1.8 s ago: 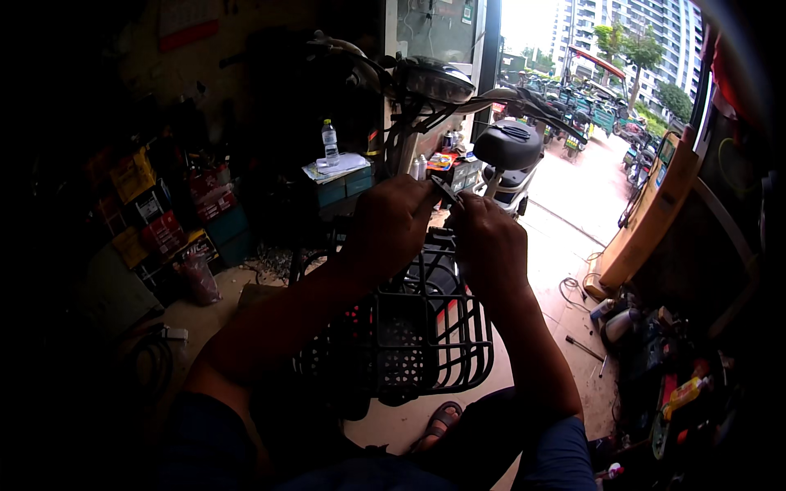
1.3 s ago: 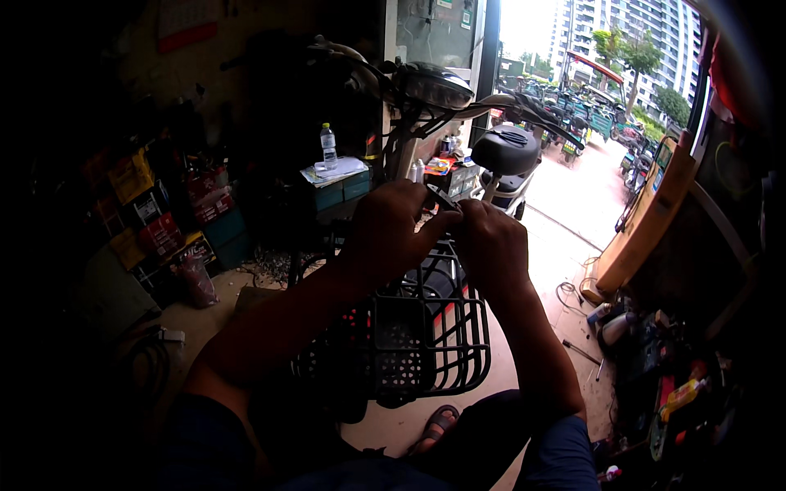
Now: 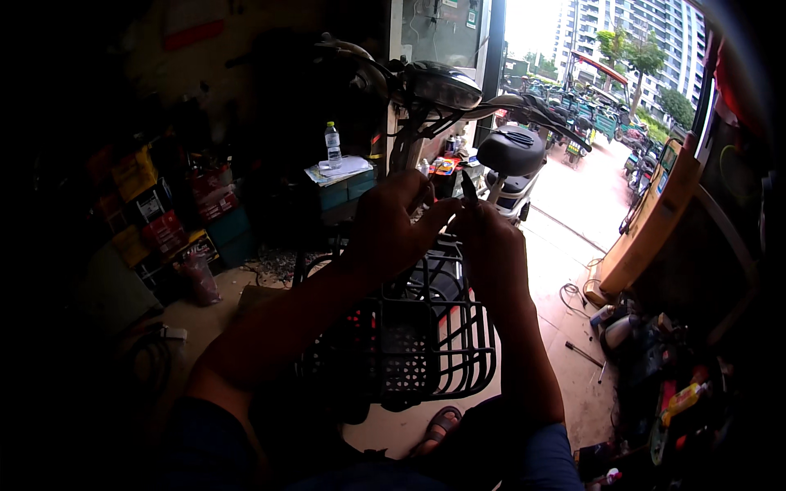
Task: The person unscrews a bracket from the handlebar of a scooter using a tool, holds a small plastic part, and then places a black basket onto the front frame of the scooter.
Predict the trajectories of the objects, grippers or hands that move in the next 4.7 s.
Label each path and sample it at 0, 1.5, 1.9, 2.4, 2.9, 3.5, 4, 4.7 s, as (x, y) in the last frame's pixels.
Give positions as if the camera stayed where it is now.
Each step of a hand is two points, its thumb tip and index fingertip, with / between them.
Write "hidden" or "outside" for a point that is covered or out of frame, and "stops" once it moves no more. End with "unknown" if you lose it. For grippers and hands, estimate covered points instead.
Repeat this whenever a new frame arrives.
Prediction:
metal pliers: (470, 196) (493, 180) (487, 177) (483, 179) (478, 181) (467, 197) (471, 190) (483, 196)
thin electrical wire: (431, 190) (448, 194) hidden hidden hidden hidden hidden hidden
left hand: (449, 203)/(426, 203) (446, 209)/(445, 198) (437, 199)/(437, 189) (440, 202)/(444, 192) (434, 197)/(436, 192) (446, 198)/(427, 224) (446, 197)/(436, 223) (434, 185)/(432, 222)
right hand: (466, 216)/(465, 218) (457, 204)/(455, 197) (455, 192)/(447, 192) (450, 202)/(444, 200) (446, 202)/(440, 200) (441, 217)/(444, 219) (444, 213)/(438, 211) (446, 211)/(441, 209)

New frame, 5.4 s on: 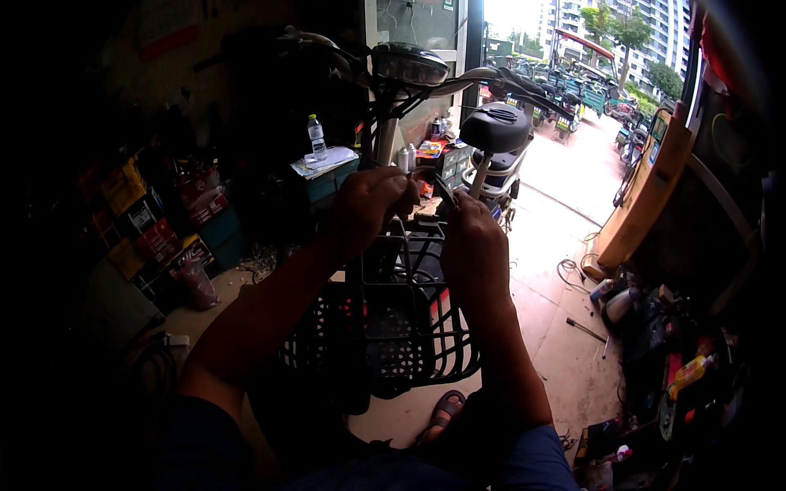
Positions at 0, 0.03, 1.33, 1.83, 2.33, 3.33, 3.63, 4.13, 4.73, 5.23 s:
metal pliers: (448, 196) (445, 196) (414, 203) (406, 196) (423, 206) (397, 200) (408, 202) (413, 208) (402, 205) (411, 204)
thin electrical wire: (421, 172) (421, 172) (411, 174) (419, 181) (428, 188) (399, 173) stops
left hand: (401, 179)/(413, 200) (402, 181)/(414, 201) (395, 170)/(402, 189) (396, 164)/(402, 166) (414, 185)/(425, 180) (365, 153)/(368, 180) (382, 157)/(378, 189) (391, 166)/(384, 193) (368, 149)/(365, 176) (382, 157)/(391, 145)
right hand: (459, 219)/(458, 194) (459, 220)/(457, 194) (408, 208)/(398, 239) (417, 194)/(393, 222) (418, 211)/(401, 237) (392, 208)/(364, 220) (391, 219)/(381, 238) (403, 224)/(411, 236) (394, 211)/(372, 238) (405, 209)/(381, 233)

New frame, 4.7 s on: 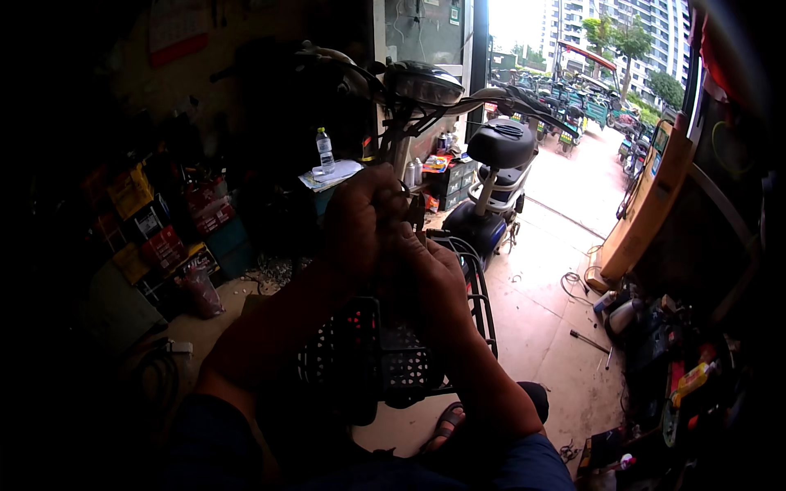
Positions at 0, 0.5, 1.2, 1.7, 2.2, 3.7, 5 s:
metal pliers: (416, 220) (425, 219) (501, 209) (478, 180) (473, 189) (434, 221) (448, 228)
thin electrical wire: (414, 189) (417, 190) (433, 189) (433, 182) (433, 194) (426, 187) (428, 199)
left hand: (383, 165)/(380, 191) (398, 173)/(406, 161) (425, 198)/(426, 186) (422, 202)/(429, 189) (422, 198)/(426, 184) (416, 200)/(421, 180) (441, 237)/(419, 214)
right hand: (409, 225)/(387, 250) (419, 223)/(396, 246) (458, 223)/(451, 221) (454, 187)/(440, 187) (455, 184)/(440, 192) (421, 228)/(413, 254) (449, 249)/(439, 254)

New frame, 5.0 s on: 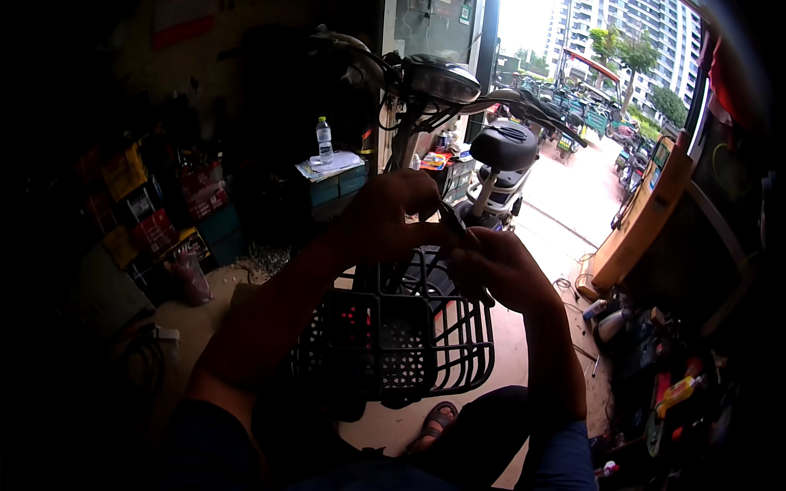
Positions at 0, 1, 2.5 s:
metal pliers: (457, 228) (489, 159) (514, 366)
thin electrical wire: (438, 196) (437, 179) (401, 160)
left hand: (449, 237)/(429, 212) (443, 200)/(440, 196) (386, 165)/(390, 152)
right hand: (458, 249)/(445, 254) (444, 187)/(454, 173) (528, 351)/(530, 354)

